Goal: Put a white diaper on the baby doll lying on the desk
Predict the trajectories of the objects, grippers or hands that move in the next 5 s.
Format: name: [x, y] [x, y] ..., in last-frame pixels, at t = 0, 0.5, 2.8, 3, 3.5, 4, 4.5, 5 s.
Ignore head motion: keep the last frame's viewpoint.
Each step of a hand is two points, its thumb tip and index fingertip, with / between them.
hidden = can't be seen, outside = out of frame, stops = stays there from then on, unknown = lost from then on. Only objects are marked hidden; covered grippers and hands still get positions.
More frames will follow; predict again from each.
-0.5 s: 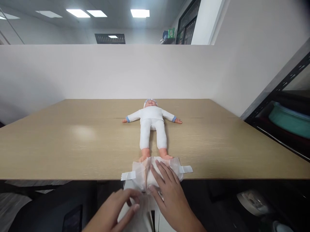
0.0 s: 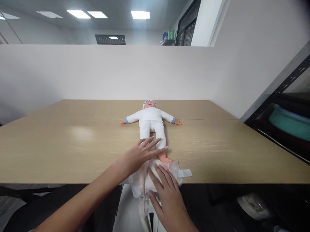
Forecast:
white diaper: [154, 182] [153, 181] [153, 137] [152, 140] [152, 141] [152, 141] [151, 133] [149, 124]
left hand: [144, 154]/[166, 149] [157, 153]/[162, 154] [145, 144]/[148, 137] [135, 152]/[144, 145] [134, 148]/[146, 145] [145, 157]/[146, 147] [142, 127]/[141, 133] [144, 110]/[143, 116]

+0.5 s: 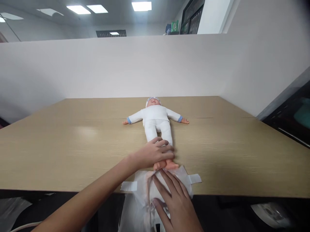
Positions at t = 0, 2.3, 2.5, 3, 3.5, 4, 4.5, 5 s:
white diaper: [160, 190] [159, 140] [157, 143] [157, 143] [158, 143] [156, 134] [153, 123] [153, 127]
left hand: [163, 158]/[169, 158] [150, 148]/[154, 140] [138, 156]/[148, 148] [138, 152]/[151, 149] [150, 162]/[151, 150] [146, 128]/[145, 135] [147, 109]/[146, 115] unknown

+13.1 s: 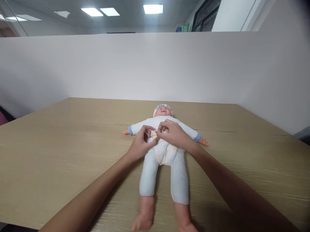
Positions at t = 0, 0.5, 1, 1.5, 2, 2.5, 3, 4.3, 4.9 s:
left hand: [159, 137]/[155, 131] [155, 142]/[160, 137] [163, 166]/[156, 165] [163, 160]/[159, 162] [161, 157]/[155, 158] [160, 157]/[151, 148] [163, 156]/[158, 157] [159, 150]/[155, 154] [143, 146]/[142, 146]
right hand: [158, 132]/[160, 134] [168, 149]/[169, 154] [174, 167]/[176, 169] [172, 167]/[170, 165] [172, 164]/[174, 159] [174, 158]/[182, 157] [173, 158]/[175, 159] [175, 155]/[178, 158] [188, 157]/[189, 158]

